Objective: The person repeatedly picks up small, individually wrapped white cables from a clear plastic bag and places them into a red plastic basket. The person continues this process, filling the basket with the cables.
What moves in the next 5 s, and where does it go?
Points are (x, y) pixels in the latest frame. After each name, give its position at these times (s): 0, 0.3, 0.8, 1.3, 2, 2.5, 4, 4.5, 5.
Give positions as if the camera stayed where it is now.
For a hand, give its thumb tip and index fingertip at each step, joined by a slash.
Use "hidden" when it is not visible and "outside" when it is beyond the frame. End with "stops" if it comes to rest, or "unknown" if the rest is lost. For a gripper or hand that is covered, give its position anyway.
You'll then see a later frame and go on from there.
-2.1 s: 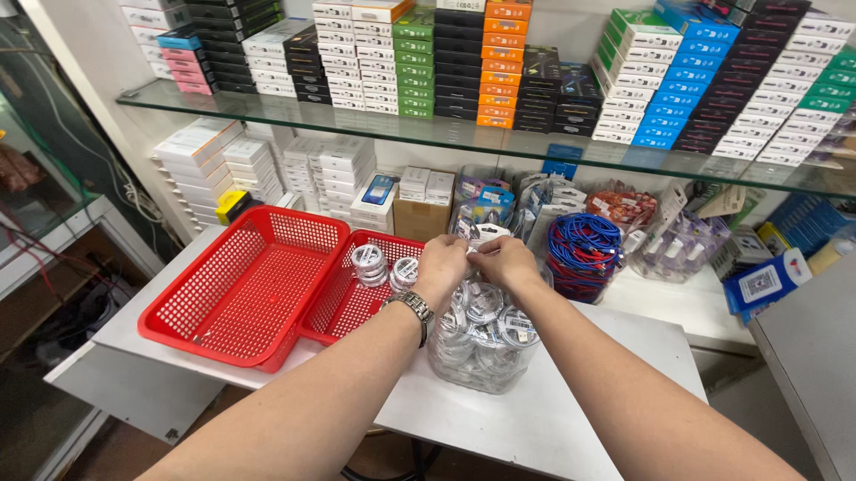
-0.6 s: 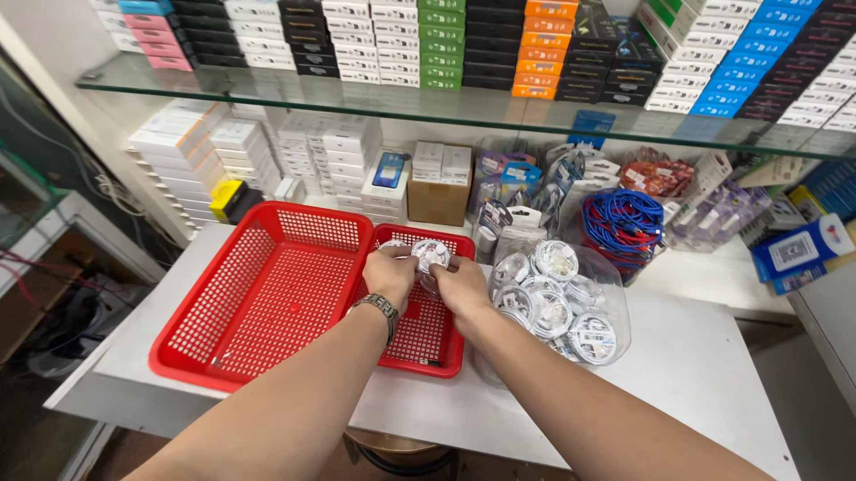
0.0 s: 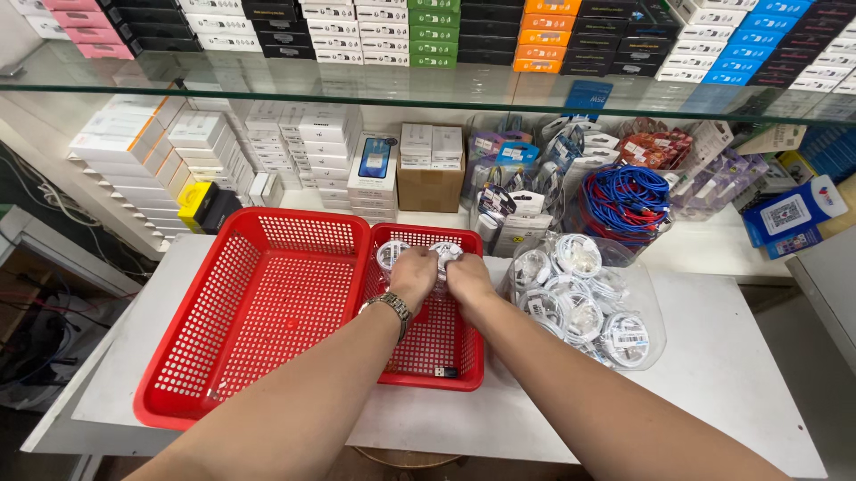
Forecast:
wrapped coiled white cable: (625, 338) (625, 338) (629, 335) (634, 287) (452, 220) (397, 243) stops
wrapped coiled white cable: (576, 254) (576, 254) (576, 254) (576, 254) (576, 254) (576, 254) (589, 239) (484, 236) (397, 290)
left hand: (434, 254)/(432, 255) (467, 215)/(467, 208) (652, 324)/(634, 304) (668, 287)/(658, 261) (399, 274)/(396, 270) (387, 265)/(398, 260) (587, 244)/(571, 219) (465, 242)/(467, 241) (381, 307)/(392, 304)
right hand: (447, 264)/(441, 266) (476, 216)/(468, 208) (663, 313)/(653, 302) (683, 296)/(671, 291) (483, 233)/(499, 210) (406, 253)/(417, 241) (618, 248)/(607, 245) (521, 247)/(510, 222) (408, 296)/(409, 286)

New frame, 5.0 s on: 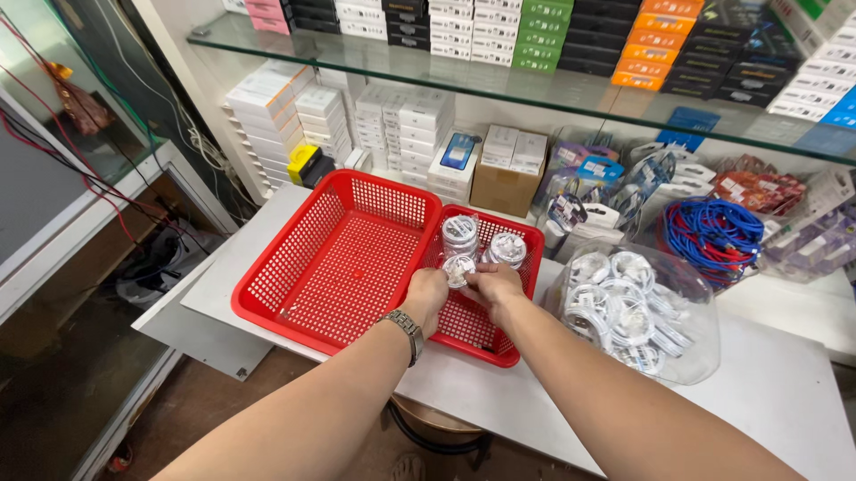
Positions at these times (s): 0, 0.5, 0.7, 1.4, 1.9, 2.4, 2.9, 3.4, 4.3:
wrapped coiled white cable: hidden hidden hidden hidden (660, 331) (662, 337) (681, 265) (482, 235) hidden
left hand: (442, 280)/(452, 280) (456, 277)/(460, 280) (460, 281)/(465, 293) (539, 215)/(546, 205) (685, 258)/(678, 235) (654, 268)/(655, 250) (639, 262)/(633, 256) (465, 241)/(462, 237) (468, 271)/(452, 259)
right hand: (468, 276)/(471, 268) (460, 282)/(458, 276) (460, 282)/(458, 284) (552, 216)/(546, 202) (739, 267)/(721, 251) (662, 324)/(682, 319) (690, 263)/(691, 263) (495, 251)/(502, 230) (473, 256)/(467, 248)

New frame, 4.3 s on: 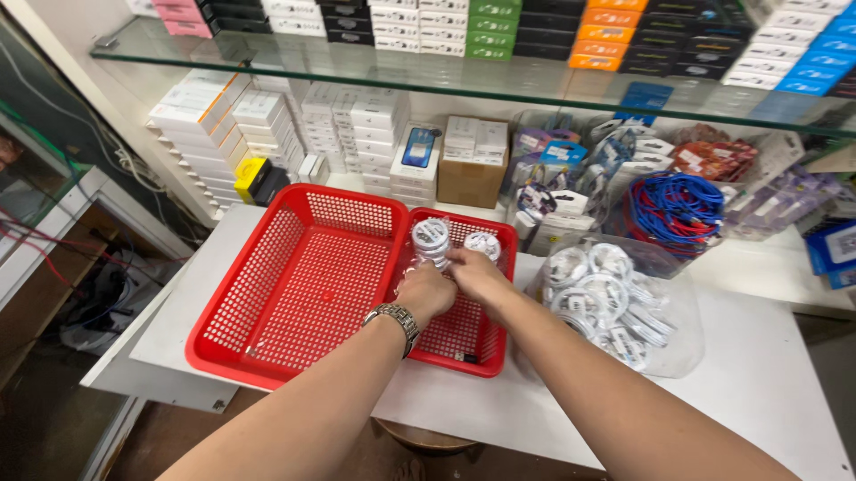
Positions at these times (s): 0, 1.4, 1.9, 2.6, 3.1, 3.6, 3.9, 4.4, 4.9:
wrapped coiled white cable: hidden (599, 251) (435, 278) (436, 281) (428, 278) stops
wrapped coiled white cable: hidden hidden hidden hidden hidden hidden (603, 290) (624, 274) (499, 224)
left hand: (442, 282)/(425, 270) (586, 255)/(582, 244) (412, 273)/(421, 269) (413, 278)/(424, 275) (411, 270)/(424, 269) (528, 214)/(535, 203) (596, 241)/(596, 239) (620, 259)/(615, 244) (504, 233)/(481, 223)
right hand: (446, 266)/(439, 256) (631, 262)/(627, 245) (452, 285)/(454, 275) (446, 284)/(448, 278) (438, 277)/(436, 280) (562, 215)/(556, 205) (625, 278)/(626, 260) (655, 283)/(664, 269) (554, 247)/(563, 210)

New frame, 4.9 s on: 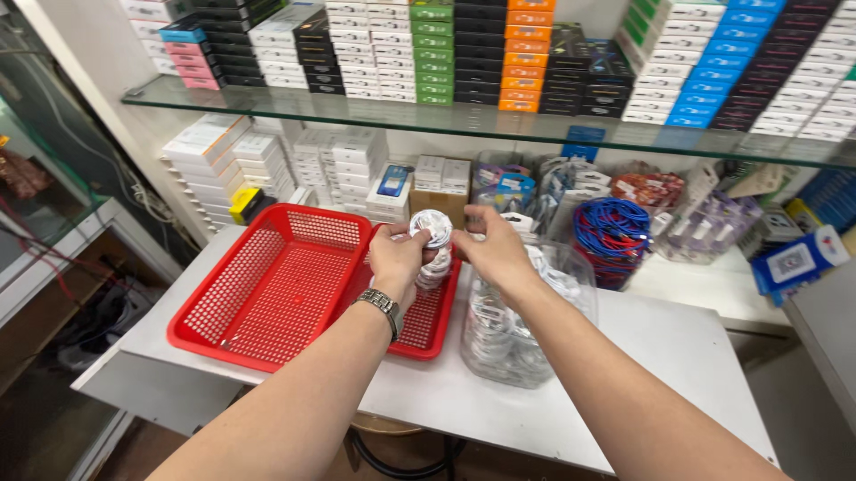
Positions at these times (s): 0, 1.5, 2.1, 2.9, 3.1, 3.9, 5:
wrapped coiled white cable: (429, 228) (413, 295) (413, 299) (413, 299) (413, 299) hidden hidden
wrapped coiled white cable: hidden hidden hidden hidden (523, 254) (507, 227) (423, 285)
left hand: (428, 231)/(413, 226) (383, 286)/(380, 282) (384, 252)/(378, 248) (471, 218)/(476, 215) (511, 238)/(514, 233) (495, 234)/(494, 232) (412, 291)/(410, 292)
right hand: (456, 236)/(469, 212) (399, 295)/(400, 294) (422, 257)/(417, 258) (496, 218)/(503, 214) (539, 248)/(542, 248) (515, 230)/(518, 224) (406, 297)/(402, 300)

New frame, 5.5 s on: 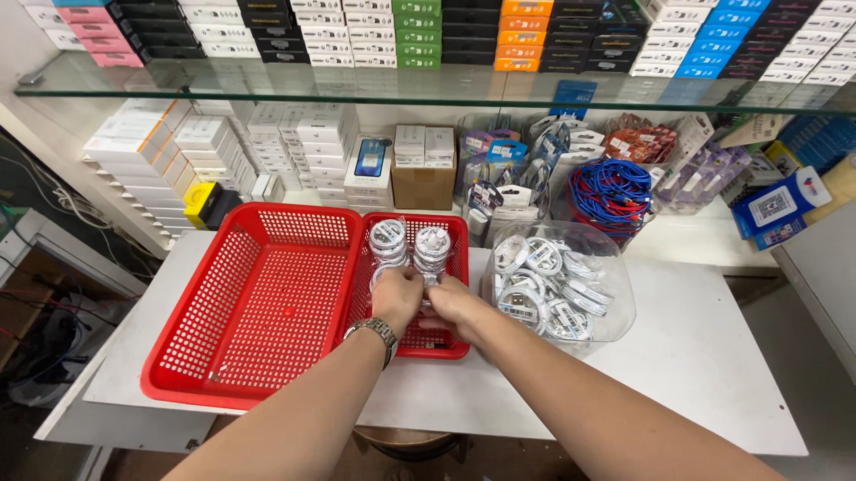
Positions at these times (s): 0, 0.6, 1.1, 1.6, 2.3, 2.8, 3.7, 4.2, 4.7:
wrapped coiled white cable: (522, 309) (522, 309) (522, 306) (501, 246) (414, 266) (430, 279) stops
wrapped coiled white cable: hidden hidden hidden hidden hidden hidden hidden (639, 302) (628, 272)
left hand: (418, 277)/(415, 276) (519, 207)/(521, 199) (523, 252)/(528, 249) (501, 263)/(498, 258) (407, 277)/(399, 275) (415, 285)/(410, 279) (531, 220)/(528, 214) (631, 318)/(623, 291) (609, 261)/(593, 256)
right hand: (420, 287)/(412, 283) (560, 224)/(553, 206) (535, 309)/(546, 295) (524, 242)/(521, 247) (427, 300)/(419, 281) (429, 315)/(428, 294) (558, 240)/(551, 231) (660, 272)/(640, 269) (650, 285)/(641, 254)

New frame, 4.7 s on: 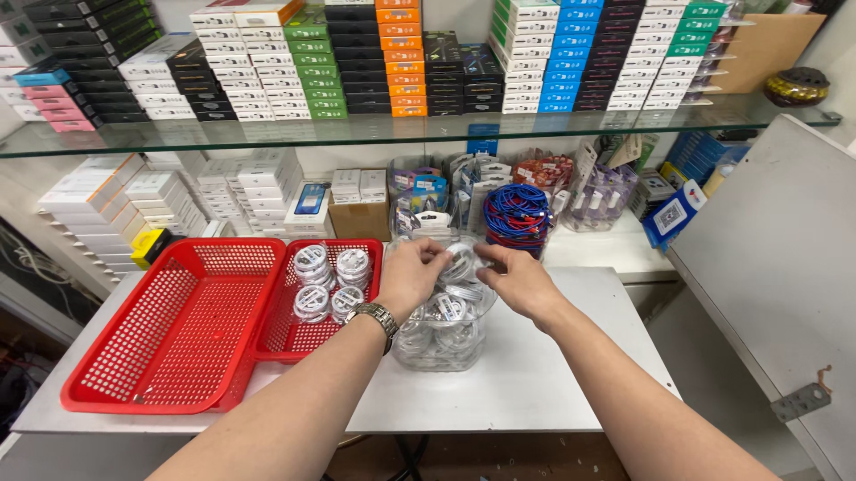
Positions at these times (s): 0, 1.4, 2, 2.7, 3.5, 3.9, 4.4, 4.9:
wrapped coiled white cable: (457, 262) (317, 296) (309, 298) (305, 291) stops
wrapped coiled white cable: hidden hidden hidden hidden (451, 265) (412, 244) (319, 273) (331, 282)
left hand: (449, 256)/(443, 255) (297, 297)/(305, 306) (281, 282)/(288, 290) (383, 221)/(385, 212) (434, 268)/(441, 259) (398, 245)/(397, 239) (309, 274)/(305, 276) (326, 290)/(321, 288)
right hand: (481, 272)/(478, 249) (310, 290)/(315, 280) (290, 279)/(309, 265) (406, 245)/(409, 235) (469, 287)/(468, 277) (427, 242)/(425, 237) (333, 280)/(335, 272) (322, 296)/(324, 291)

